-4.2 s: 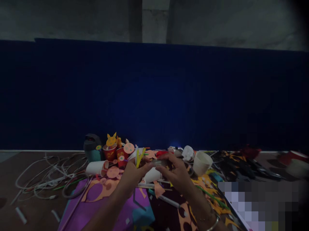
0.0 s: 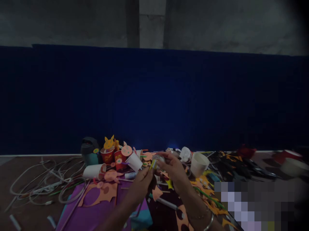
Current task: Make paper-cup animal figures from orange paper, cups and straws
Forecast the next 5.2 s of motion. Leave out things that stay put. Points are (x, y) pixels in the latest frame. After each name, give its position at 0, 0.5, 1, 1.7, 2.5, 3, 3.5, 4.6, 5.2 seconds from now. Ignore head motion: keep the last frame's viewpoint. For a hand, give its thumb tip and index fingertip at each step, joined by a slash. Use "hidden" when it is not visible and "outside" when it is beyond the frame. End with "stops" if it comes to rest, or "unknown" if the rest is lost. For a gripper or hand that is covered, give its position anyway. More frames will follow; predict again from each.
bundle of yellow and white straws: (152, 169) (152, 170) (153, 172) (150, 167) (152, 169) (154, 170) (155, 175) hidden hidden
roll of clear tape: (158, 161) (157, 161) (158, 161) (156, 171) (156, 174) (157, 178) (158, 185) (155, 164) (153, 162)
left hand: (155, 168)/(157, 178) (156, 168)/(159, 177) (157, 169)/(162, 178) (152, 168)/(152, 177) (156, 170)/(154, 180) (155, 169)/(153, 184) (157, 176)/(155, 192) (156, 183)/(153, 192) (158, 178)/(158, 187)
right hand: (157, 162)/(157, 155) (156, 163)/(157, 156) (156, 163)/(157, 156) (156, 164)/(154, 170) (157, 164)/(153, 169) (158, 172)/(152, 168) (162, 176)/(156, 170) (155, 165)/(155, 156) (153, 166)/(153, 155)

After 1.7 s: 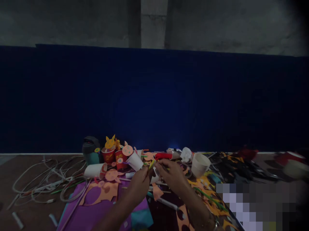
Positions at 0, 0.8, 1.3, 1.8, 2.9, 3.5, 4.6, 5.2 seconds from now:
bundle of yellow and white straws: (151, 167) (153, 169) (155, 170) (157, 175) hidden hidden (146, 170) (151, 166)
roll of clear tape: (157, 171) (157, 174) (158, 177) (159, 185) (156, 164) (154, 162) (148, 164) (151, 182)
left hand: (153, 168)/(153, 177) (157, 170)/(156, 180) (156, 169)/(154, 184) (158, 176)/(156, 192) (157, 183)/(154, 192) (159, 178)/(159, 187) (157, 170)/(157, 171) (154, 169)/(154, 165)
right hand: (157, 164)/(155, 170) (159, 164)/(154, 169) (160, 172)/(153, 168) (163, 176)/(157, 170) (156, 165)/(156, 156) (154, 166)/(154, 155) (152, 172)/(151, 157) (154, 166)/(152, 161)

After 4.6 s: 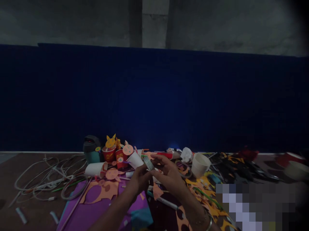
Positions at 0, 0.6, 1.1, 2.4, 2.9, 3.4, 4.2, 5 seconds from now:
bundle of yellow and white straws: (146, 169) (151, 165) (151, 166) (146, 174) (146, 164) (145, 168) (146, 164) (146, 167)
roll of clear tape: (149, 164) (151, 181) (152, 184) (155, 165) (158, 166) (154, 169) (152, 166) (152, 169)
left hand: (157, 170)/(157, 170) (154, 169)/(154, 165) (152, 169)/(152, 166) (151, 165)/(152, 160) (148, 161)/(149, 163) (147, 170)/(147, 167) (147, 165)/(150, 161) (148, 163)/(150, 167)
right hand: (152, 171)/(151, 156) (155, 165)/(152, 160) (155, 164)/(153, 164) (157, 169)/(157, 172) (157, 167)/(158, 171) (152, 173)/(155, 177) (154, 168)/(154, 172) (151, 172)/(155, 177)

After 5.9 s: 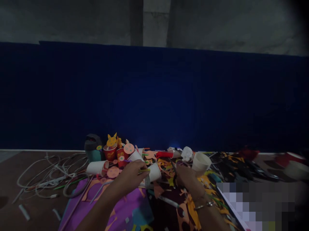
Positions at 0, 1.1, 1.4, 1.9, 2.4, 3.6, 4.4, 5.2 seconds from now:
bundle of yellow and white straws: (144, 171) (146, 170) (147, 171) (147, 171) (141, 176) (153, 191) (151, 177) (147, 172)
roll of clear tape: (147, 181) (147, 180) (145, 182) (146, 194) (149, 207) stops
black-handled scissors: (175, 173) (165, 177) (162, 178) (161, 181) (154, 188) hidden hidden hidden
left hand: (149, 172)/(148, 174) (147, 171)/(149, 171) (146, 172)/(149, 173) (147, 170)/(149, 171) (148, 162)/(146, 163) (155, 171)/(151, 172) (150, 160)/(147, 163) (147, 159)/(145, 162)

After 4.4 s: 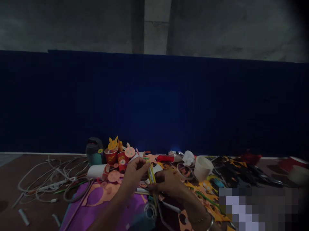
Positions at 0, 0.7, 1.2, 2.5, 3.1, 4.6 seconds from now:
bundle of yellow and white straws: (153, 181) (148, 176) (141, 172) (145, 176) stops
black-handled scissors: hidden hidden hidden (160, 193) (155, 192) (165, 174)
left hand: (152, 164)/(148, 166) (149, 163)/(146, 166) (142, 158)/(140, 160) (149, 164)/(143, 170) (148, 164)/(143, 169) (147, 162)/(144, 167)
right hand: (149, 186)/(152, 185) (150, 177)/(154, 189) (160, 195)/(157, 193) (162, 204)/(156, 193) (157, 207)/(152, 193) (159, 178)/(160, 172)

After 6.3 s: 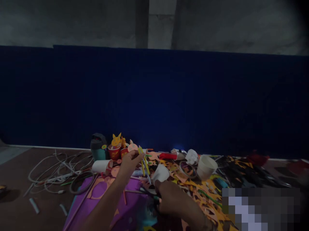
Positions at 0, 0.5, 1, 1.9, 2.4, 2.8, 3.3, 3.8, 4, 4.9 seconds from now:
bundle of yellow and white straws: (145, 166) (147, 166) (147, 167) (164, 188) (160, 173) (154, 168) (151, 171) (155, 172) (168, 162) (178, 154)
black-handled scissors: (154, 197) (153, 203) (143, 204) (147, 205) stops
white paper cup: (160, 174) (160, 174) (160, 174) (160, 174) (160, 174) (160, 174) (160, 174) (160, 174) (165, 173) (165, 165)
left hand: (146, 154)/(144, 155) (148, 155)/(147, 155) (148, 155)/(147, 152) (161, 183)/(161, 183) (155, 162)/(153, 156) (156, 162)/(156, 164) (156, 162)/(155, 166) (160, 167)/(159, 172) (163, 174)/(161, 165) (161, 174)/(157, 159)
right hand: (163, 205)/(157, 194) (159, 216)/(152, 208) (153, 224)/(147, 207) (161, 168)/(162, 174) (168, 155)/(166, 160) (158, 163)/(157, 165) (158, 174)/(158, 174) (160, 167)/(159, 166) (171, 154)/(170, 158) (185, 151)/(182, 150)

